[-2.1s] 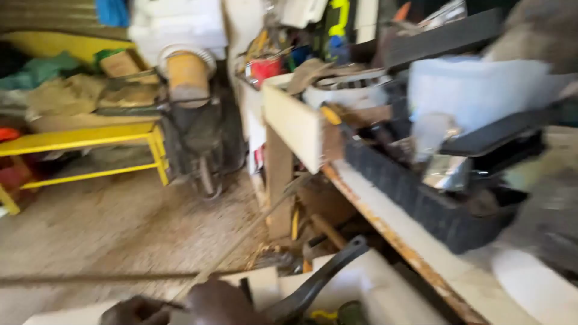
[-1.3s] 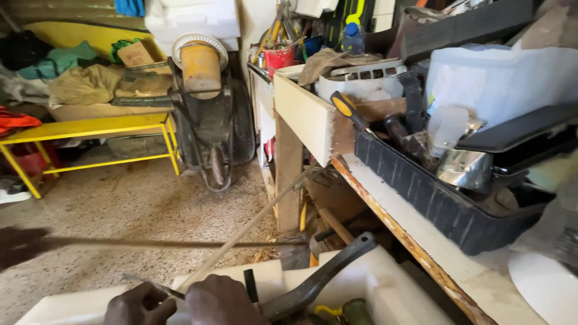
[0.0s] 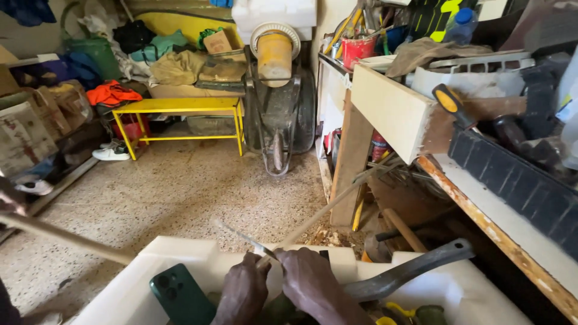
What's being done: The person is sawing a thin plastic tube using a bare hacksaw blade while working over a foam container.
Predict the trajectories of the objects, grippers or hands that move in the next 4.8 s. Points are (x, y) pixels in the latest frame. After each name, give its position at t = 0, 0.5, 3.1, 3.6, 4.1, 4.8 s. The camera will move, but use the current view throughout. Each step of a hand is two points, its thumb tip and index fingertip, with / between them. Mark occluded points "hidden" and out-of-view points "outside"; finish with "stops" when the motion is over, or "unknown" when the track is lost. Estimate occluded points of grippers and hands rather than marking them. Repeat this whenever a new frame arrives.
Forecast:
bare hacksaw blade: (251, 242) (250, 239) (269, 226) (281, 232) (272, 231) (231, 250)
long thin translucent plastic tube: (325, 209) (324, 210) (331, 210) (348, 205) (344, 206) (330, 214)
right hand: (290, 266)/(276, 256) (293, 266)/(277, 257) (287, 260)/(287, 247) (280, 255)/(286, 251) (281, 254)/(287, 265) (272, 284)/(279, 293)

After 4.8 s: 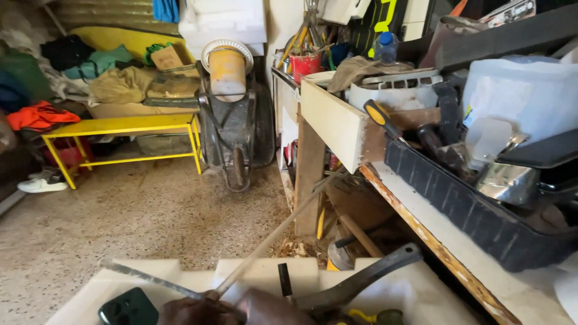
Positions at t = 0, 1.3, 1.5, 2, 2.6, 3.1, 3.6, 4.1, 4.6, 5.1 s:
bare hacksaw blade: (167, 284) (262, 245) (262, 248) (256, 248) (248, 244) (253, 248) (254, 247) (250, 247) (248, 247) (249, 242)
left hand: (218, 303)/(225, 307) (214, 293)/(239, 308) (218, 297)/(237, 292) (235, 301)/(232, 286) (229, 301)/(222, 289) (231, 299)/(222, 287) (229, 304)/(222, 289) (226, 307)/(223, 290) (226, 304)/(223, 289) (224, 308)/(221, 294)
right hand: (213, 315)/(223, 323) (246, 259)/(258, 279) (248, 265)/(252, 284) (241, 269)/(245, 288) (245, 271)/(252, 278) (246, 276)/(250, 276) (244, 278)/(254, 275) (246, 276)/(254, 279) (244, 277)/(257, 277) (245, 275)/(258, 272)

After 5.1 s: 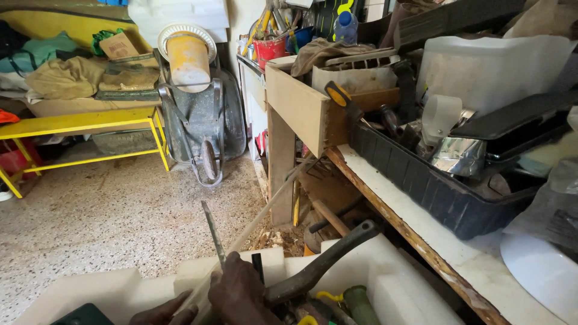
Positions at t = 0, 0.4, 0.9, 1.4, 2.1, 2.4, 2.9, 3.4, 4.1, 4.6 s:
bare hacksaw blade: (216, 238) (202, 240) (199, 249) (194, 251) (193, 249) (192, 248) (200, 251) (216, 245) (215, 243) (230, 242)
long thin translucent plastic tube: (251, 226) (253, 226) (252, 234) (248, 230) (249, 229) (245, 233) (241, 243) (246, 240) (244, 235) (252, 228)
left hand: (193, 310)/(190, 295) (188, 316)/(187, 301) outside/(204, 303) (202, 316)/outside outside/(203, 303) (199, 318)/(202, 307) (201, 320)/(198, 289) (187, 313)/(193, 299) (200, 292)/(188, 277) (213, 283)/(207, 264)
right hand: (213, 273)/(228, 268) (205, 270)/(216, 267) (208, 277)/(217, 278) (203, 276)/(212, 277) (199, 277)/(210, 274) (198, 277)/(212, 269) (196, 279)/(211, 269) (208, 274)/(220, 263) (204, 275)/(221, 270) (225, 249)/(224, 259)

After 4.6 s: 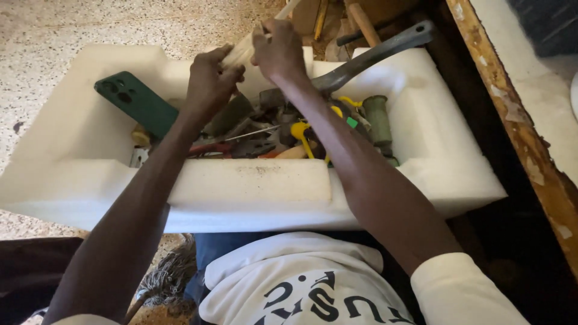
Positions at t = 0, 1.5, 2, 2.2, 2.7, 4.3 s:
long thin translucent plastic tube: (285, 11) (236, 58) (243, 56) (252, 41) (242, 40) (238, 57)
left hand: (244, 68)/(235, 48) (224, 66)/(227, 68) (225, 73)/(224, 64) (220, 68)/(212, 57) (222, 53)/(226, 65) (227, 65)/(222, 61)
right hand: (255, 32)/(253, 44) (239, 32)/(240, 42) (262, 27)/(258, 28) (263, 32)/(267, 43) (268, 39)/(262, 43) (248, 34)/(246, 28)

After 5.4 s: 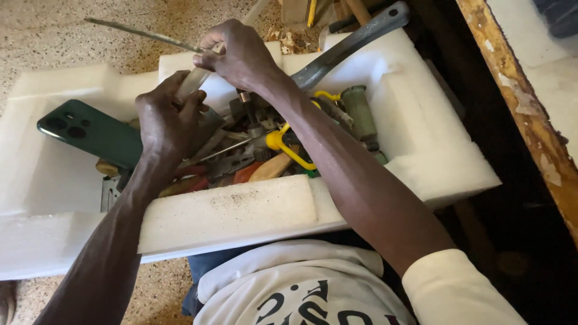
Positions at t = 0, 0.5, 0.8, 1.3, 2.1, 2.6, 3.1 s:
bare hacksaw blade: (158, 38) (158, 38) (163, 35) (196, 41) (220, 61) (218, 66) (77, 164)
long thin translucent plastic tube: (251, 16) (254, 12) (255, 11) (222, 12) (222, 12) outside outside
short translucent plastic tube piece: hidden hidden hidden (165, 44) (160, 40) (128, 10) (127, 1)
metal tool with yellow loop handle and black grip: (264, 138) (264, 138) (264, 138) (264, 138) (262, 134) (261, 139) (148, 162)
left hand: (196, 91)/(200, 77) (194, 86)/(203, 82) (212, 79)/(200, 77) (175, 59)/(176, 70) (174, 62)/(172, 67) (132, 36)/(136, 38) (136, 23)/(130, 51)
right hand: (194, 61)/(201, 53) (191, 57)/(204, 43) (198, 52)/(212, 50) (227, 69)/(239, 53) (257, 112)/(268, 95) (286, 118)/(280, 102) (223, 142)/(212, 151)

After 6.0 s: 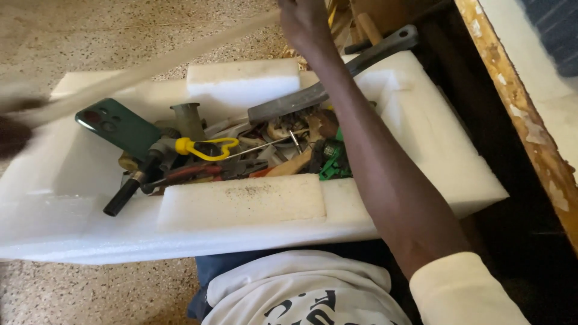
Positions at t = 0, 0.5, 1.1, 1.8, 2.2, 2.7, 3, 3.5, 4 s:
bare hacksaw blade: hidden hidden (205, 22) (220, 29) (218, 31) (212, 39) (212, 32) (203, 30) (214, 48)
long thin translucent plastic tube: (181, 56) (281, 36) (278, 34) (278, 35) (263, 51) (284, 47) (272, 51) (282, 44) (285, 41)
short translucent plastic tube piece: (20, 95) (180, 87) (170, 77) hidden hidden hidden hidden hidden hidden
left hand: (74, 122)/(88, 97) (187, 100)/(185, 90) (175, 90)/(164, 93) (221, 72)/(210, 61) (246, 65)/(226, 87) (227, 73)/(219, 85) (230, 74)/(219, 83) (222, 77)/(217, 88) (227, 73)/(207, 91)
right hand: (262, 3)/(256, 13) (248, 45)/(247, 43) (241, 49)/(243, 58) (245, 55)/(246, 58) (243, 56)/(244, 55) (241, 58)/(240, 59) (246, 54)/(245, 56) (242, 64)/(236, 56) (259, 68)/(246, 64)

